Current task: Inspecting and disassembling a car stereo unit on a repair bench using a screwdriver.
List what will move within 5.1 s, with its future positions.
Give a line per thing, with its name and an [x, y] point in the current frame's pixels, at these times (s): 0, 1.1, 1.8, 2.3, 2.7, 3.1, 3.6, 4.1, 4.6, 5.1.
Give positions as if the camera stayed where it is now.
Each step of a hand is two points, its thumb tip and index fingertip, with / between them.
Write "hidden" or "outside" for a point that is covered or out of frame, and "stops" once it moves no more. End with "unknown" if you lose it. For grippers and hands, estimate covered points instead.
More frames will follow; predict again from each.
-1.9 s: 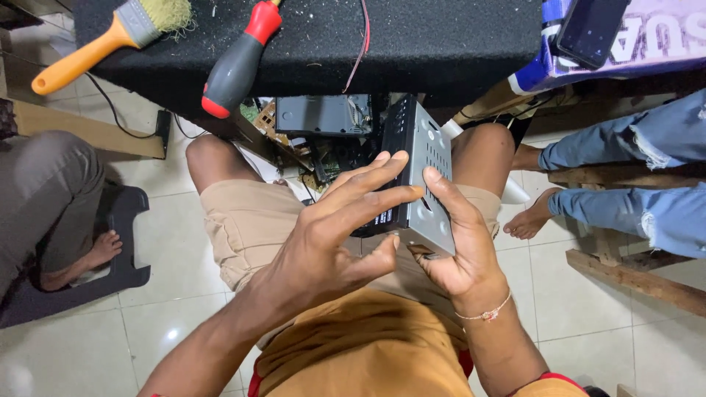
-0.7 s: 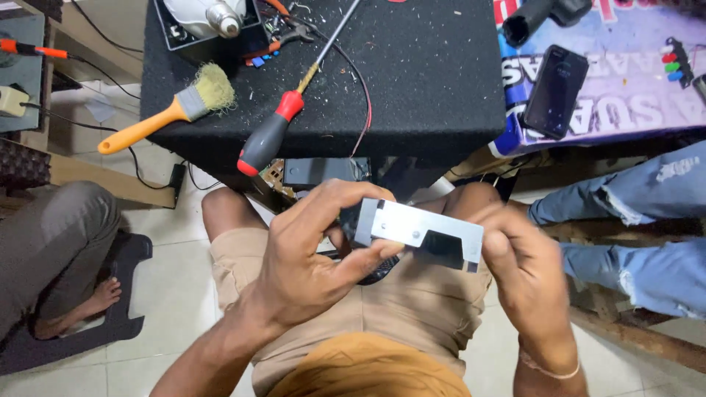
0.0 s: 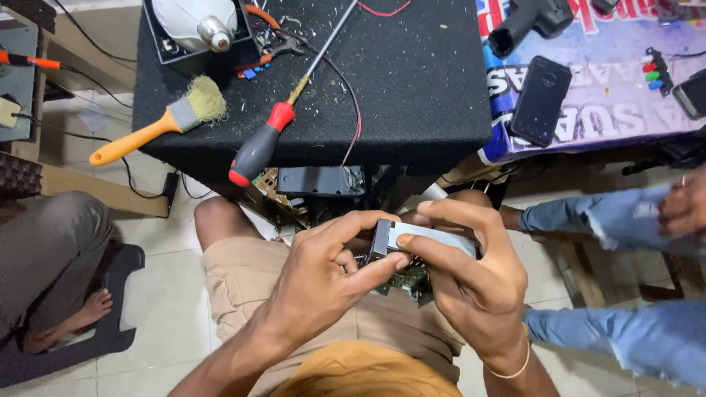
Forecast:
silver metal stereo unit with black front panel: [419, 248] [417, 240] [415, 240] [414, 236] [431, 150] [422, 48] [412, 14] [411, 19] [405, 13] [404, 9]
left hand: [400, 259]/[397, 225] [396, 252]/[397, 219] [389, 250]/[394, 206] [385, 246]/[393, 198] [400, 170]/[410, 105] [392, 65]/[398, 5] [376, 28]/outside [392, 39]/outside [386, 44]/outside [367, 16]/outside
right hand: [426, 244]/[404, 239] [436, 238]/[408, 237] [432, 233]/[402, 234] [434, 233]/[407, 233] [456, 156]/[429, 161] [442, 46]/[417, 45] [409, 10]/[407, 2] [403, 25]/[409, 15] [409, 14]/[410, 14] [418, 1]/[409, 17]

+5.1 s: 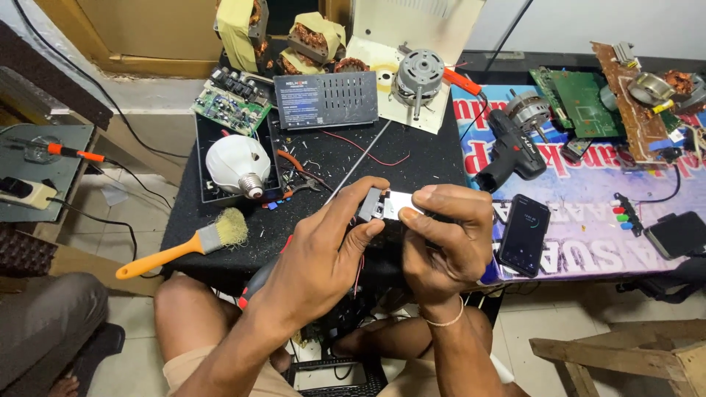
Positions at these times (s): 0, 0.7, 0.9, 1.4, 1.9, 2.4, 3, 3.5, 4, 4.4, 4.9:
silver metal stereo unit with black front panel: [404, 214] [409, 218] [407, 216] [409, 217] [408, 215] [405, 214] [388, 214] [389, 215] [386, 218] [386, 219] [404, 227]
left hand: [376, 223]/[383, 186] [387, 233]/[389, 175] [384, 229]/[387, 176] [378, 227]/[388, 174] [376, 224]/[389, 169] [380, 231]/[387, 168] [370, 229]/[381, 171] [371, 230]/[383, 175] [371, 233]/[381, 176] [375, 235]/[380, 176] [382, 244]/[381, 180]
right hand: [415, 204]/[408, 219] [408, 215]/[403, 224] [409, 214]/[403, 223] [396, 215]/[409, 217] [409, 201]/[414, 214] [412, 197]/[419, 213] [397, 215]/[393, 208] [405, 205]/[392, 205] [412, 205]/[393, 207] [414, 208]/[394, 209] [429, 216]/[418, 213]

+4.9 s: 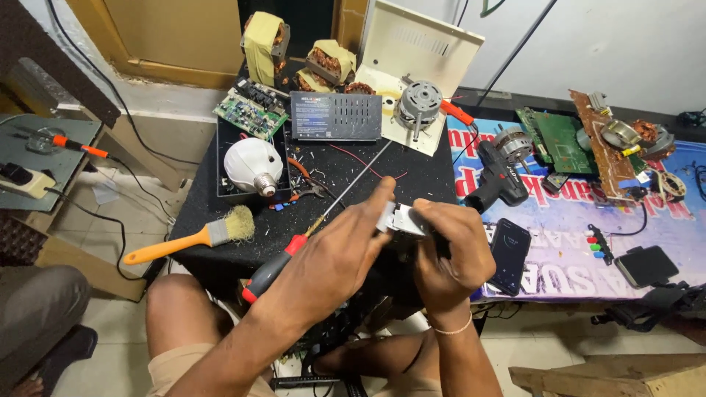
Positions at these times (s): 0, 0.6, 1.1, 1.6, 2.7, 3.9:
left hand: [386, 239]/[390, 181] [378, 245]/[389, 190] [379, 242]/[396, 194] [385, 248]/[399, 206] [378, 237]/[400, 215] [377, 214]/[405, 215]
right hand: [429, 216]/[420, 211] [419, 235]/[416, 236] [416, 228]/[410, 222] [416, 223]/[406, 217] [429, 240]/[406, 203] [415, 212]/[404, 198]

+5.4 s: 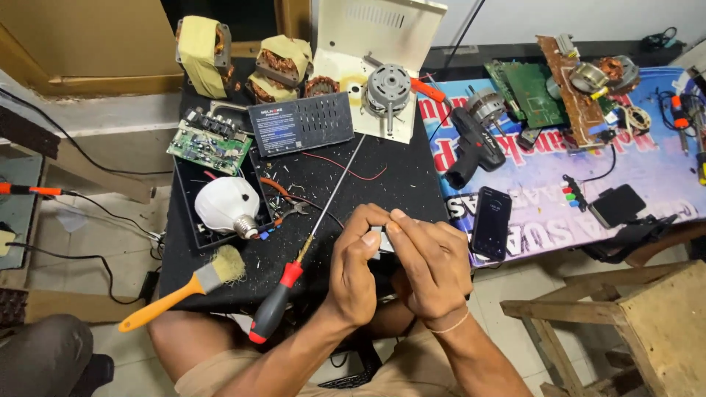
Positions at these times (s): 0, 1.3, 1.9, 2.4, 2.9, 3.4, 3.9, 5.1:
silver metal stereo unit with black front panel: [387, 240] [434, 262] [407, 252] [426, 266] [422, 258] [418, 253] [414, 263] [397, 264]
left hand: [372, 237]/[395, 237] [404, 258]/[422, 249] [383, 243]/[373, 209] [403, 266]/[392, 205] [388, 261]/[382, 205] [360, 245]/[378, 199] [332, 241]/[391, 233] [360, 227]/[396, 253]
right hand: [404, 249]/[394, 226] [439, 268]/[452, 228] [416, 324]/[409, 297] [435, 284]/[422, 245] [411, 280]/[409, 248] [410, 273]/[407, 239] [403, 276]/[413, 255] [394, 249]/[390, 247]

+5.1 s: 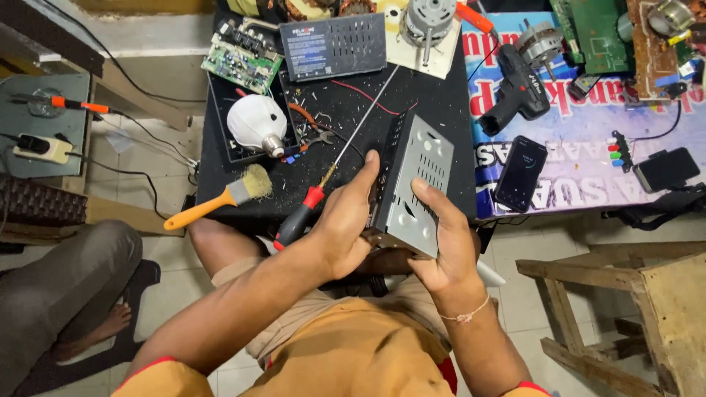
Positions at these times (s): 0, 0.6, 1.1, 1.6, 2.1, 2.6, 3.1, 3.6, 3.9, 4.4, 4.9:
silver metal stereo unit with black front panel: [413, 185] [412, 178] [418, 175] [407, 177] [403, 173] [405, 188] [409, 206] [424, 203] [432, 201] [433, 197] [438, 201]
left hand: [381, 145]/[413, 178] [393, 157]/[415, 167] [394, 207]/[412, 194] [379, 202]/[385, 213] [384, 175]/[392, 193] [377, 179]/[376, 213] [407, 194]/[395, 224] [418, 186]/[409, 219] [426, 180]/[414, 215] [425, 194]/[427, 205] [433, 188]/[443, 208]
right hand: [411, 169]/[408, 169] [420, 169]/[410, 173] [436, 163]/[415, 168] [423, 164]/[401, 171] [418, 172]/[391, 163] [418, 204]/[418, 221] [454, 171]/[401, 171] [468, 162]/[420, 173] [470, 187]/[424, 164] [467, 177]/[428, 158] [464, 188]/[429, 167]

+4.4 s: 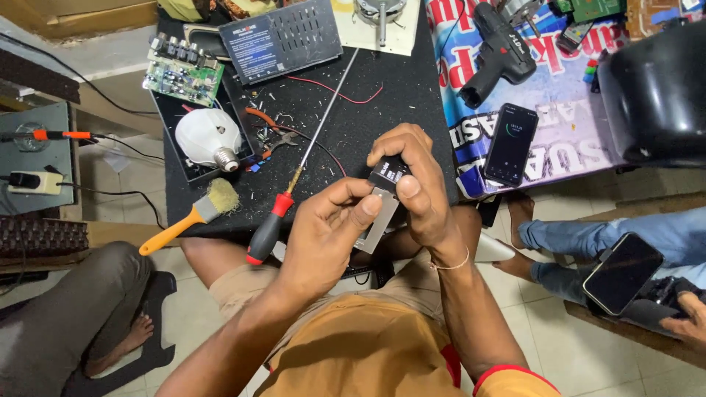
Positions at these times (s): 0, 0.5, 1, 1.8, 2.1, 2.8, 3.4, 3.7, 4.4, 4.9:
silver metal stereo unit with black front panel: [382, 205] [384, 210] [378, 207] [394, 205] [392, 207] [395, 207] [390, 190] [381, 180] [383, 163] [385, 166]
left hand: [374, 202]/[380, 212] [375, 199]/[390, 217] [370, 192]/[383, 209] [387, 186]/[400, 206] [384, 187]/[396, 210] [393, 188]/[402, 205] [381, 169]/[392, 198] [377, 154]/[379, 194] [372, 135]/[378, 164] [405, 177]/[391, 153]
right hand: [406, 184]/[373, 163] [406, 195]/[377, 171] [403, 182]/[373, 169] [419, 174]/[381, 173] [420, 174]/[381, 176] [429, 166]/[386, 171] [433, 148]/[387, 158] [432, 144]/[384, 145] [397, 158]/[386, 118] [402, 165]/[394, 123]

